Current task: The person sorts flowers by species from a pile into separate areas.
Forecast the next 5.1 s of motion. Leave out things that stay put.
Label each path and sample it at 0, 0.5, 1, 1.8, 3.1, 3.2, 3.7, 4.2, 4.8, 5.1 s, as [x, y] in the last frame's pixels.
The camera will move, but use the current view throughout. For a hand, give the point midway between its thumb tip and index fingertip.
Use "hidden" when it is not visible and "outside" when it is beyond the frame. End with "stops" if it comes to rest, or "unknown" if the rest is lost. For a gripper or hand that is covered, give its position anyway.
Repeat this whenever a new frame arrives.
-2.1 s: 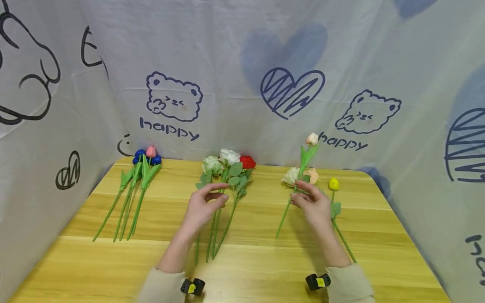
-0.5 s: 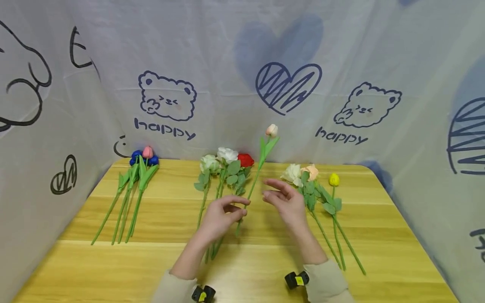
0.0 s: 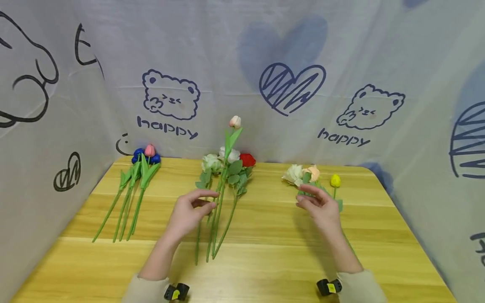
pale pink tulip: [224, 167] [172, 166] [149, 184] [152, 188] [157, 190] stops
peach rose: [317, 183] [317, 183] [317, 183] [317, 183] [325, 209] [325, 208] [300, 185] [272, 170] [262, 169] [261, 167]
left hand: [216, 197] [170, 194] [148, 204] [146, 209] [156, 198] [162, 193] [218, 185] [256, 200] [257, 206] [255, 206]
right hand: [295, 190] [326, 208] [345, 221] [332, 221] [330, 209] [329, 205] [303, 188] [269, 181] [259, 183] [259, 182]

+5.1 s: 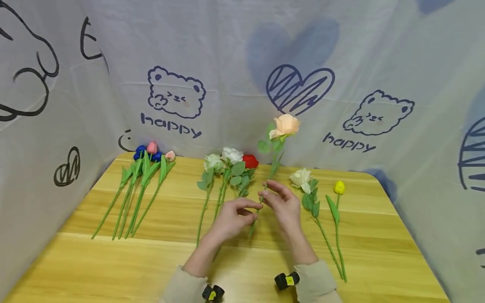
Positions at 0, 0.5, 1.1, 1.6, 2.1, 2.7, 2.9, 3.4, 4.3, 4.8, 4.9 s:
peach rose: [272, 173] [250, 172] [225, 179] [221, 189] [224, 192] [224, 193] stops
yellow tulip: [337, 227] [337, 227] [337, 227] [337, 227] [337, 226] [337, 225] [338, 221] [335, 208] [279, 188] [267, 190] [267, 191]
left hand: [257, 209] [241, 207] [215, 208] [207, 221] [211, 226] [213, 227] [215, 227] [215, 222] [261, 215] [256, 216] [256, 216]
right hand: [263, 185] [270, 188] [318, 203] [329, 221] [327, 222] [327, 221] [327, 217] [325, 204] [272, 186] [260, 190] [260, 191]

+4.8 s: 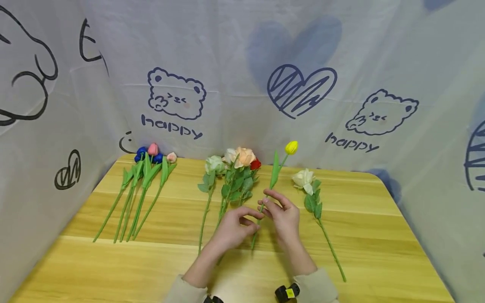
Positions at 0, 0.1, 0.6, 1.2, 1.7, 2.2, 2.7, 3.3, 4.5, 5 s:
yellow tulip: [269, 192] [268, 193] [268, 192] [239, 184] [194, 182] [158, 183] [152, 190] stops
cream white rose: [320, 221] [320, 221] [320, 221] [320, 221] [320, 221] [320, 221] [324, 226] [321, 227] [315, 196] [289, 185]
left hand: [258, 218] [258, 218] [258, 217] [233, 209] [194, 203] [159, 203] [151, 210] [150, 209] [219, 192] [264, 216]
right hand: [262, 192] [262, 192] [262, 192] [285, 196] [313, 208] [317, 224] [317, 228] [315, 229] [300, 200] [274, 191]

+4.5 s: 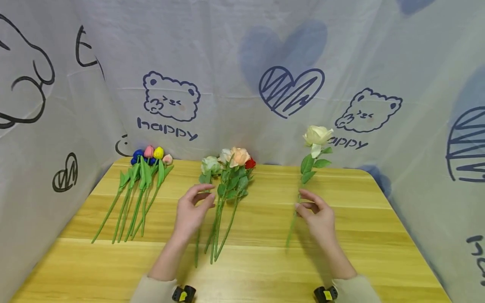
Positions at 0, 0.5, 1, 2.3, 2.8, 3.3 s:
cream white rose: [302, 185] [278, 175] [262, 177] [219, 190] [213, 198] [214, 199]
left hand: [214, 190] [259, 212] [251, 213] [211, 223] [210, 233] [211, 234]
right hand: [293, 196] [268, 188] [255, 189] [215, 193] [212, 202] [213, 201]

